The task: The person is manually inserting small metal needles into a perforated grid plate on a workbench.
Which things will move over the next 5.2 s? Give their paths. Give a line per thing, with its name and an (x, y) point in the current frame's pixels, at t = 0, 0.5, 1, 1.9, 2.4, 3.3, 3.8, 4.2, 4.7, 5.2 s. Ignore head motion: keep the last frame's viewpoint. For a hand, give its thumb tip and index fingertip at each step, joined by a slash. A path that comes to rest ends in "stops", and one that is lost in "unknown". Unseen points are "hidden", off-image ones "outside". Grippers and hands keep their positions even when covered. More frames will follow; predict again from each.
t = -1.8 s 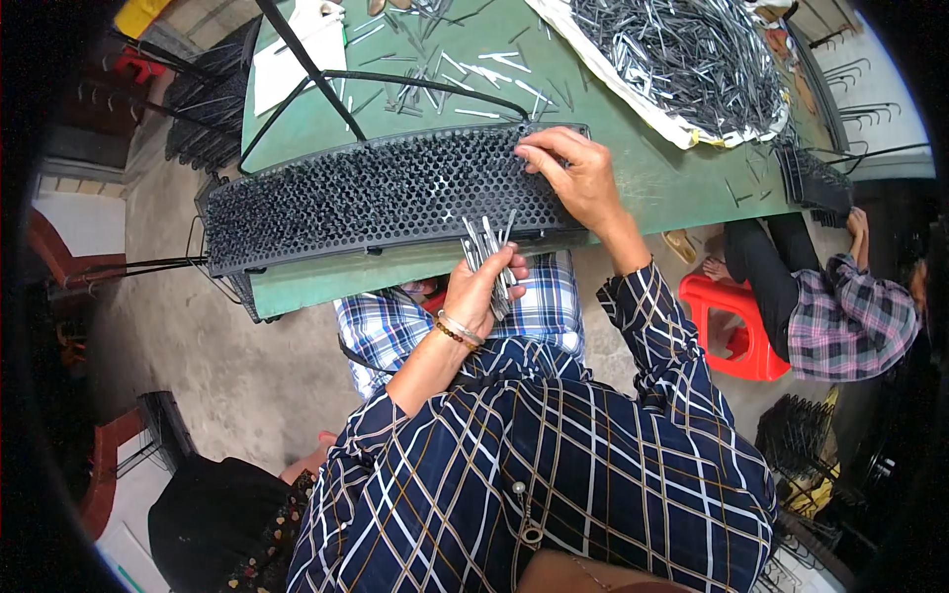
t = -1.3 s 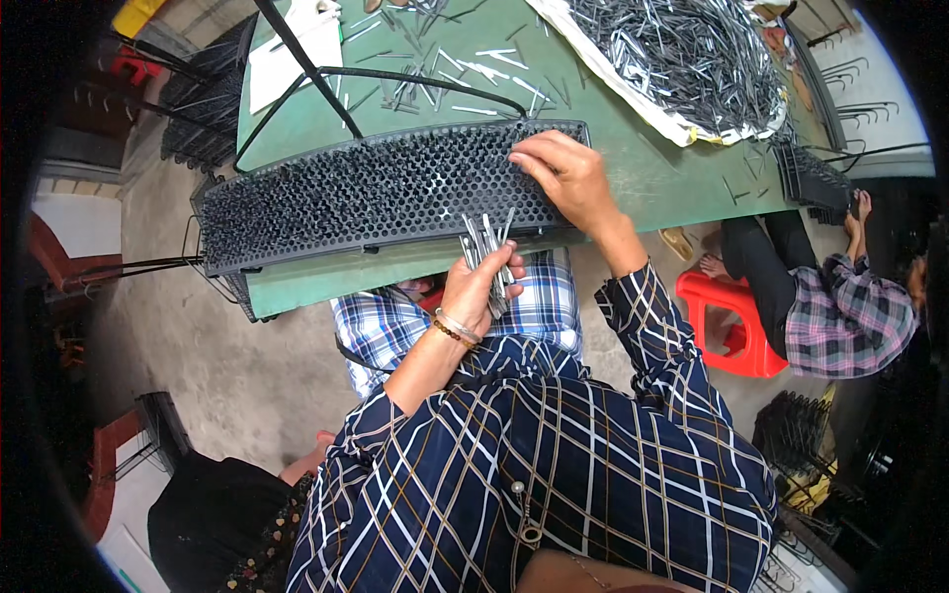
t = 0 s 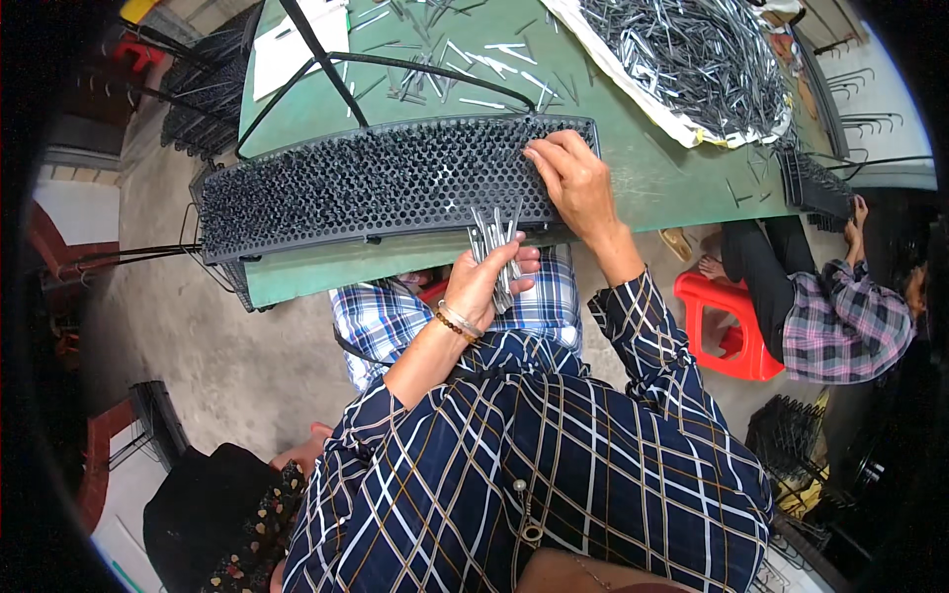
bundle of metal needles: (497, 254) (499, 251) (503, 253) (499, 247) (501, 248) (512, 257) (512, 255) (510, 254) (515, 257) (517, 256)
left hand: (514, 240)/(524, 238) (519, 241)/(528, 236) (522, 244)/(530, 239) (518, 238)/(524, 234) (523, 248)/(528, 243) (532, 254)/(537, 253) (529, 253)/(538, 251) (528, 250)/(535, 245) (537, 254)/(544, 247) (536, 260)/(540, 254)
right hand: (535, 155)/(537, 146) (534, 181)/(536, 174) (564, 140)/(567, 130) (559, 192)/(555, 186) (565, 149)/(566, 144) (550, 174)/(546, 169) (581, 149)/(585, 141) (564, 165)/(567, 156) (542, 215)/(537, 225) (592, 145)/(602, 129)

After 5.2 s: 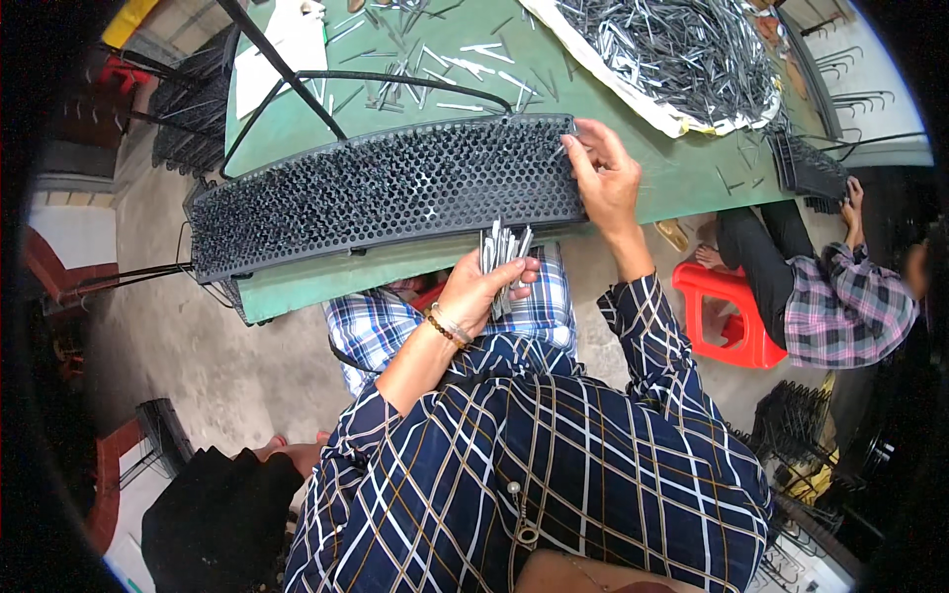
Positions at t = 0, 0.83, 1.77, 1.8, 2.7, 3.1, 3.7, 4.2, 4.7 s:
bundle of metal needles: (501, 259) (488, 250) (489, 258) (489, 258) (494, 257) (491, 255) (492, 253) (481, 252) (480, 254)
left hand: (520, 262)/(524, 255) (509, 250)/(515, 237) (509, 253)/(514, 247) (510, 254)/(515, 247) (512, 253)/(517, 246) (504, 244)/(511, 246) (507, 245)/(514, 245) (495, 241)/(506, 236) (494, 245)/(503, 241)
right hand: (569, 142)/(579, 125) (516, 225)/(515, 223) (574, 144)/(569, 138) (575, 143)/(570, 137) (557, 162)/(557, 145) (562, 163)/(560, 147) (566, 158)/(567, 142) (518, 201)/(514, 195) (475, 154)/(475, 140)

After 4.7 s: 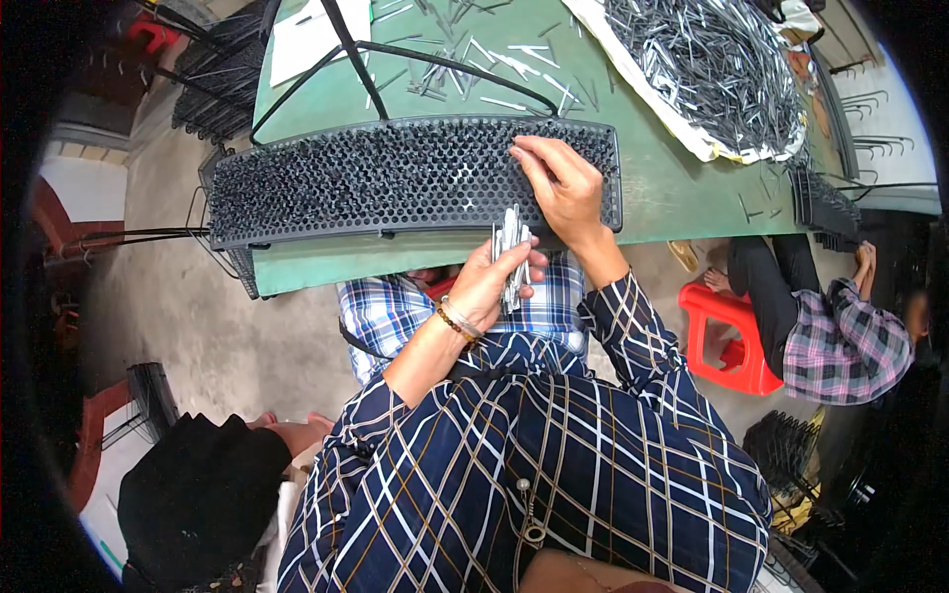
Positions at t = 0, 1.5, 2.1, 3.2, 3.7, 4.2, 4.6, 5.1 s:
right hand: (521, 152)/(523, 139) (543, 150)/(541, 142) (529, 200)/(528, 196) (563, 153)/(560, 145) (561, 161)/(554, 155) (574, 155)/(565, 148) (576, 168)/(568, 161) (555, 203)/(547, 205)

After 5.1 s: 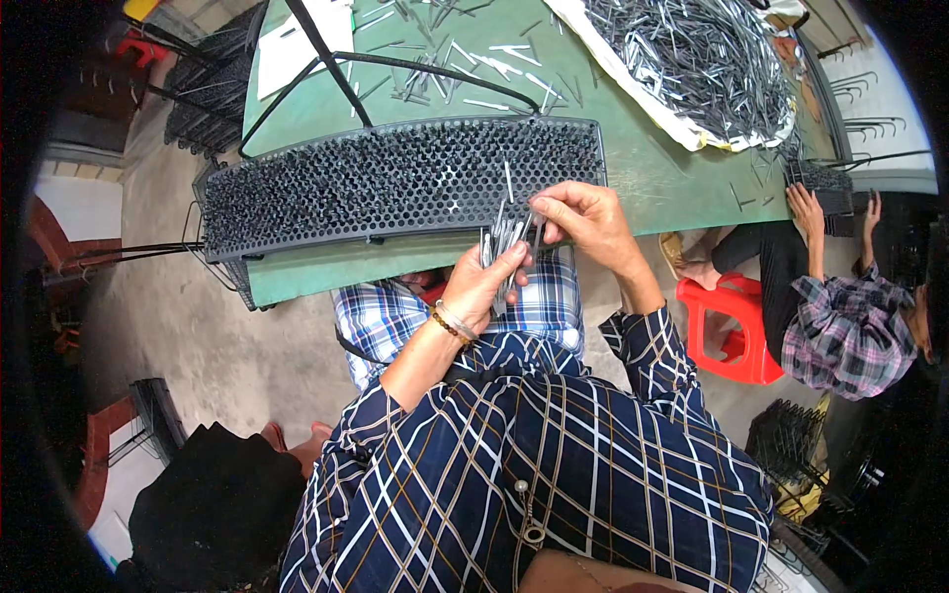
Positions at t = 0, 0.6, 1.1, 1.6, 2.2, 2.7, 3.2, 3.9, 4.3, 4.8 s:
bundle of metal needles: (504, 252) (503, 259) (507, 261) (495, 263) (482, 262) (493, 264) (491, 267) (491, 258) (486, 257) (459, 271)
single metal needle: (509, 182) (509, 182) (509, 182) (511, 176) (474, 193) (474, 193) (474, 193) (474, 193) (474, 193) hidden
left hand: (522, 246)/(526, 250) (524, 253)/(530, 253) (522, 252)/(530, 254) (487, 237)/(502, 247) (492, 248)/(497, 254) (502, 252)/(511, 252) (506, 258)/(510, 257) (504, 252)/(510, 249) (500, 254)/(505, 252) (470, 268)/(477, 266)
right hand: (542, 201)/(535, 203) (550, 151)/(544, 146) (540, 165)/(537, 157) (516, 199)/(519, 186) (519, 190)/(532, 194) (514, 263)/(527, 259) (505, 226)/(506, 221) (528, 157)/(530, 149) (520, 170)/(521, 158) (495, 219)/(499, 200)

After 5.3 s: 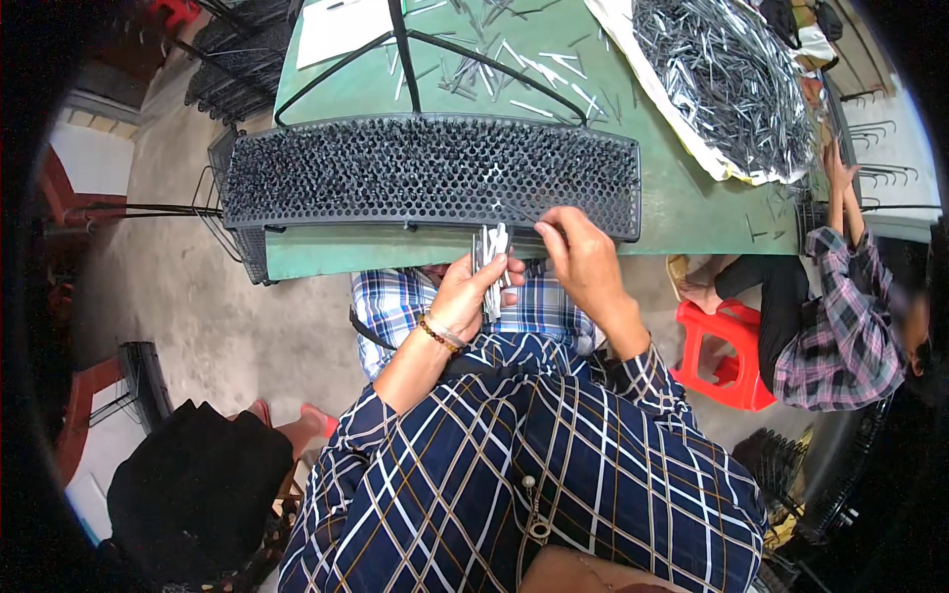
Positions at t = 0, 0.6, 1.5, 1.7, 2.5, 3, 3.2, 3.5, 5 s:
left hand: (503, 256)/(512, 254) (521, 268)/(526, 260) (503, 254)/(511, 252) stops
right hand: (545, 228)/(553, 222) (531, 244)/(528, 239) (523, 170)/(512, 154) (524, 171)/(514, 155) (517, 182)/(506, 172) (519, 187)/(507, 176) (521, 184)/(510, 173) (514, 189)/(505, 179) (520, 229)/(515, 231)

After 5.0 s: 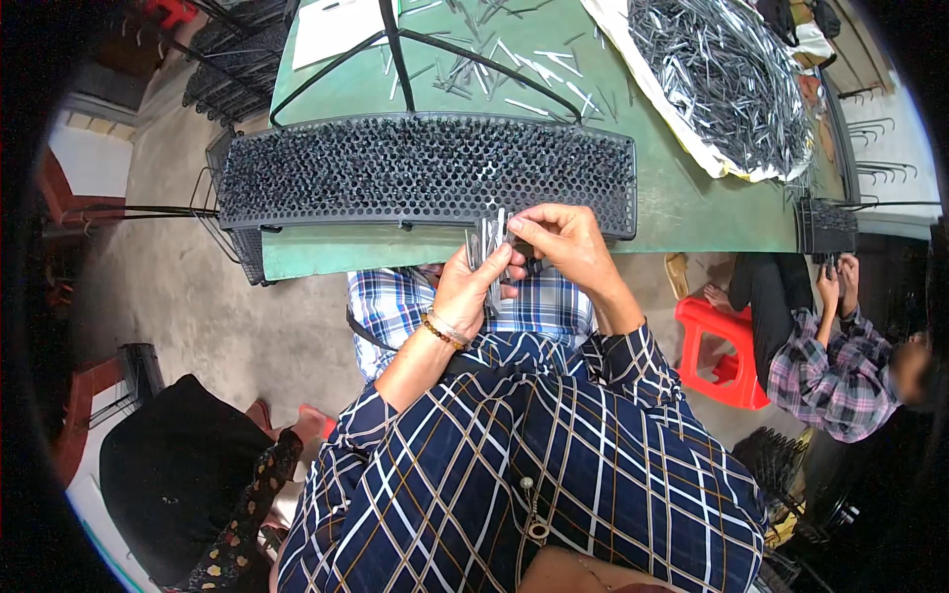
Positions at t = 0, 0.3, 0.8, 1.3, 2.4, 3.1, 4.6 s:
bundle of metal needles: (488, 255) (488, 254) (489, 260) (495, 263) stops
left hand: (506, 249)/(510, 245) (506, 248)/(508, 243) (506, 246)/(511, 245) (512, 253)/(516, 249) (517, 249)/(526, 243) (522, 262)/(529, 261) (514, 244)/(529, 248)
right hand: (516, 227)/(511, 229) (520, 219)/(518, 218) (545, 176)/(541, 165) (530, 173)/(528, 161) (564, 172)/(562, 164) (532, 175)/(537, 166) (544, 212)/(540, 210)

